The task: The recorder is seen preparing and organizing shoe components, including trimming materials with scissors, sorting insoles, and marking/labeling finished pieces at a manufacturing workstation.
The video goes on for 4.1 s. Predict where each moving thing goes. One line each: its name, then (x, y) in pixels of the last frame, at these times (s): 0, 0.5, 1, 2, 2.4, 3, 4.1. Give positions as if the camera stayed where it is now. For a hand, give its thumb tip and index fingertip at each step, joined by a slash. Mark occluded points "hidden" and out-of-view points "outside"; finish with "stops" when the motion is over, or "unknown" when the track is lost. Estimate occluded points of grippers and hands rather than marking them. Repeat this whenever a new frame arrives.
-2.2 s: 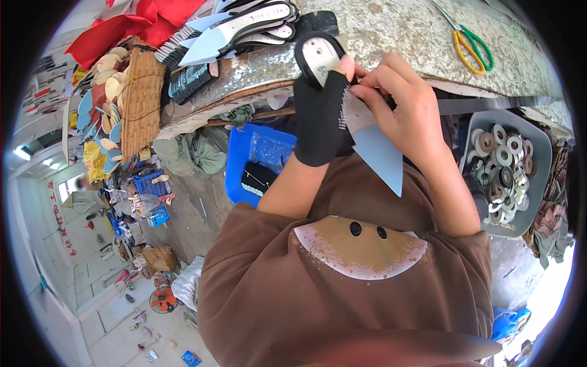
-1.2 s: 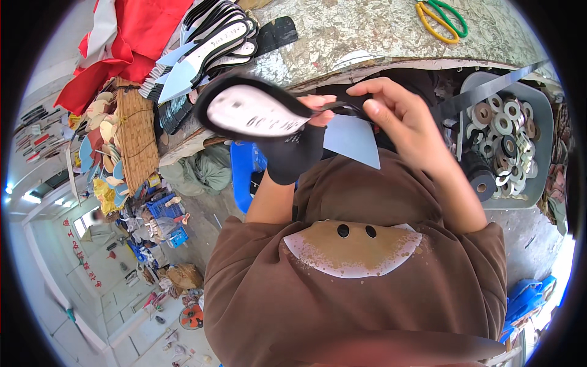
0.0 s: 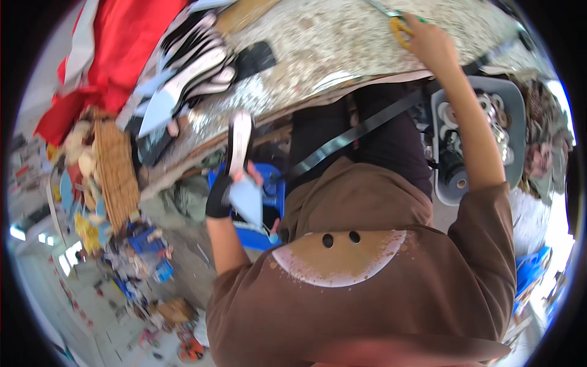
white insole with blue toe: (240, 163) (245, 118) (323, 177) (290, 142) (261, 93) (171, 53) (171, 53)
white insole with blue toe: hidden hidden hidden hidden hidden outside (244, 30)
scissors with yellow and green handles: (396, 20) (344, 160) (337, 145) (370, 19) stops
long black binding strip: (367, 127) (409, 103) (408, 103) (467, 76) stops
left hand: (237, 174)/(252, 169) (260, 112)/(264, 107) (317, 152)/(300, 130) (308, 139)/(297, 126) (256, 91)/(257, 95) (237, 9)/outside outside
right hand: (416, 37)/(411, 22) (347, 182)/(339, 133) (333, 172)/(335, 137) (316, 139)/(332, 147) (314, 117)/(329, 117) (380, 43)/(383, 21) (377, 43)/(381, 23)

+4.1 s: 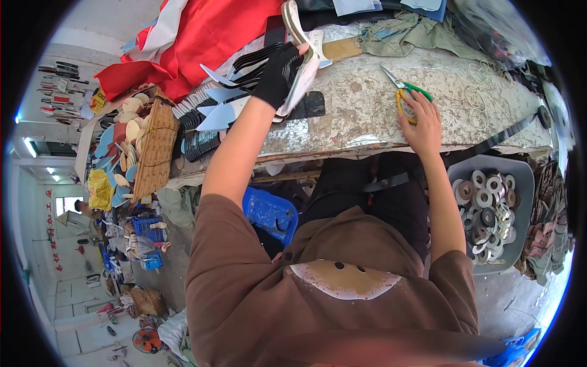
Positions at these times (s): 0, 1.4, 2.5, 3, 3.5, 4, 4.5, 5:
white insole with blue toe: (303, 81) (391, 161) (376, 163) (378, 164) (352, 117) (352, 107) (351, 111) (343, 116)
white insole with blue toe: (297, 32) (288, 129) (340, 92) (343, 85) stops
long black binding strip: (472, 151) (472, 151) (472, 151) (472, 151) (472, 151) (392, 180) (387, 180) (429, 163)
left hand: (308, 53)/(313, 49) (308, 141)/(298, 108) (335, 84)/(337, 83) (319, 80)/(315, 73) (307, 175)/(304, 173) (320, 209)/(315, 204) (312, 200)/(310, 196) (338, 107)/(332, 102)
right hand: (403, 115)/(409, 98) (403, 161)/(405, 136) (391, 166)/(392, 143) (395, 169)/(397, 142) (363, 119)/(369, 98) (366, 109)/(382, 86) (385, 111)/(401, 93) (352, 159)/(352, 170)

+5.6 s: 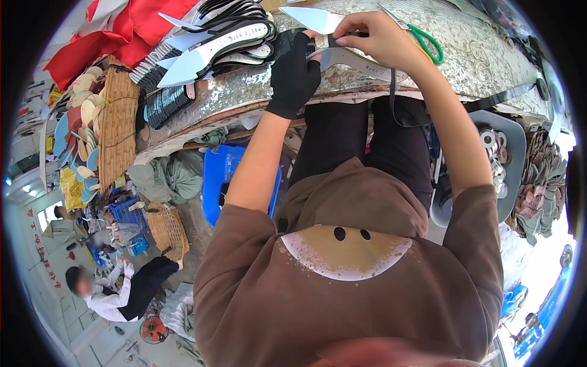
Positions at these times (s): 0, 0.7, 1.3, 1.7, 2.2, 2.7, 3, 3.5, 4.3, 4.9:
white insole with blue toe: (338, 56) (336, 60) (342, 59) (361, 63) (372, 72) (361, 121) (328, 138) (345, 132) (363, 126) (357, 130)
long black binding strip: (404, 119) (402, 117) (461, 105) (475, 103) (482, 104) (487, 109) (466, 122) (457, 114) (472, 124) (468, 125)
left hand: (318, 55)/(316, 39) (322, 59)/(322, 50) (336, 49)/(331, 46) (351, 56)/(359, 53) (379, 72)/(375, 65) (364, 130)/(350, 115) (322, 109)/(323, 102) (342, 84)/(349, 78) (378, 124)/(379, 110) (373, 120)/(370, 110)
right hand: (341, 42)/(339, 34) (336, 43)/(333, 31) (351, 48)/(359, 46) (378, 55)/(385, 50) (399, 70)/(407, 65) (420, 106)/(433, 116) (389, 116)/(393, 111) (351, 101)/(360, 98) (381, 125)/(382, 120) (381, 127)/(390, 127)

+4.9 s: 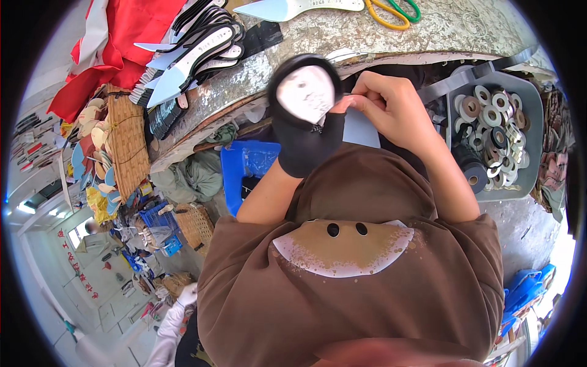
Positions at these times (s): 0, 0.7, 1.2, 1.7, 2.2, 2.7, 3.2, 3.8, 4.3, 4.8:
white insole with blue toe: (326, 110) (293, 139) (260, 88) (295, 112) (264, 122) (283, 102) (312, 113) (184, 53) (180, 59) (180, 59)
scissors with yellow and green handles: (385, 6) (385, 6) (422, 6) (344, 129) (375, 103) (405, 0) stops
long black binding strip: (454, 83) (401, 110) (356, 96) (388, 78) (411, 66) (411, 66) (411, 66) (411, 66) (348, 108) (363, 116)
left hand: (341, 97)/(331, 87) (279, 154)/(300, 143) (250, 89)/(268, 82) (286, 96)/(273, 84) (274, 102)/(271, 93) (294, 96)/(291, 95) (305, 109)/(304, 92) (194, 29)/(175, 24) (311, 123)/(303, 116) (299, 134)/(294, 132)
right hand: (354, 102)/(364, 100) (383, 54)/(391, 46) (435, 20)/(434, 6) (334, 159)/(338, 117) (363, 122)/(363, 97) (341, 108)/(330, 100) (329, 119)/(346, 129) (359, 71)/(370, 81) (383, 100)/(388, 91) (402, 119)/(415, 119)

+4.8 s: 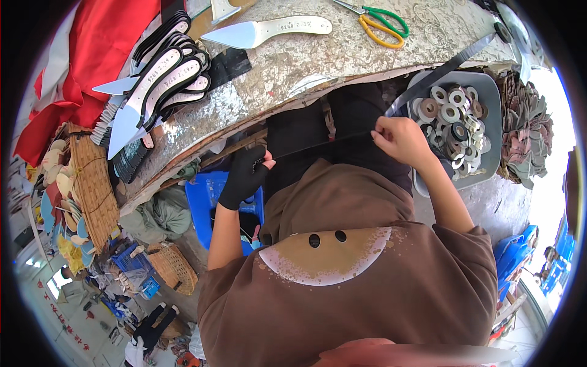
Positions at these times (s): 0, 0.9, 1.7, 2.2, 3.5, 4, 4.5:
white insole with blue toe: (269, 29) (269, 29) (270, 29) (276, 68) (284, 63) (309, 62) (329, 69)
long black binding strip: (339, 140) (340, 147) (328, 136) (279, 64) (278, 54) (313, 52) (343, 59)
left hand: (272, 163)/(267, 161) (278, 169)/(275, 169) (258, 32)/(262, 22) (263, 65)/(265, 54) (275, 53)/(271, 53) (302, 58)/(307, 52) (334, 70)/(323, 58)
right hand: (372, 135)/(384, 133) (475, 150)/(476, 144) (332, 144)/(335, 149) (293, 72)/(301, 71) (293, 50)/(304, 47) (320, 52)/(327, 46) (349, 58)/(359, 53)

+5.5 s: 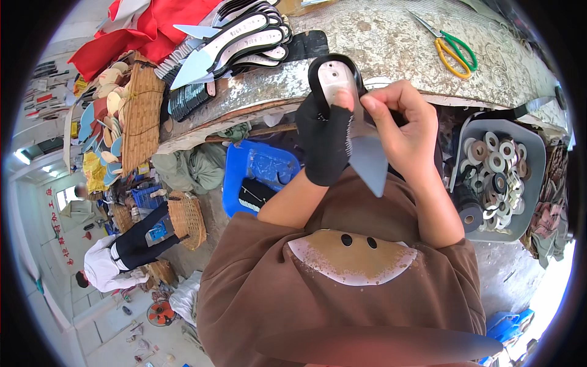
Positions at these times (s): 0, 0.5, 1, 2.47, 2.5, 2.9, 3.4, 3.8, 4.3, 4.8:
white insole with blue toe: (353, 124) (358, 131) (361, 133) (332, 136) (336, 135) (348, 119) (329, 115) (336, 109) (367, 166) (342, 139)
scissors with yellow and green handles: (446, 44) (446, 44) (446, 44) (446, 44) (446, 44) (446, 44) (446, 44) (443, 56) (390, 161) (416, 150)
long black binding strip: (363, 94) (363, 105) (372, 120) (369, 125) (368, 124) (382, 129) (366, 127) (371, 107) (379, 105) hidden
left hand: (342, 91)/(348, 84) (356, 84)/(367, 96) (376, 101)/(375, 102) (360, 128)/(351, 116) (362, 129)/(354, 113) (362, 126)/(373, 118) (335, 118)/(345, 123) (346, 112)/(352, 108) (373, 139)/(374, 121) (361, 134)/(359, 118)
right hand: (367, 101)/(373, 101) (361, 115)/(371, 113) (374, 135)/(381, 134) (375, 134)/(379, 127) (374, 132)/(379, 127) (388, 124)/(377, 128) (441, 70)/(442, 61) (457, 72)/(460, 61) (380, 187)/(391, 143) (410, 172)/(406, 148)

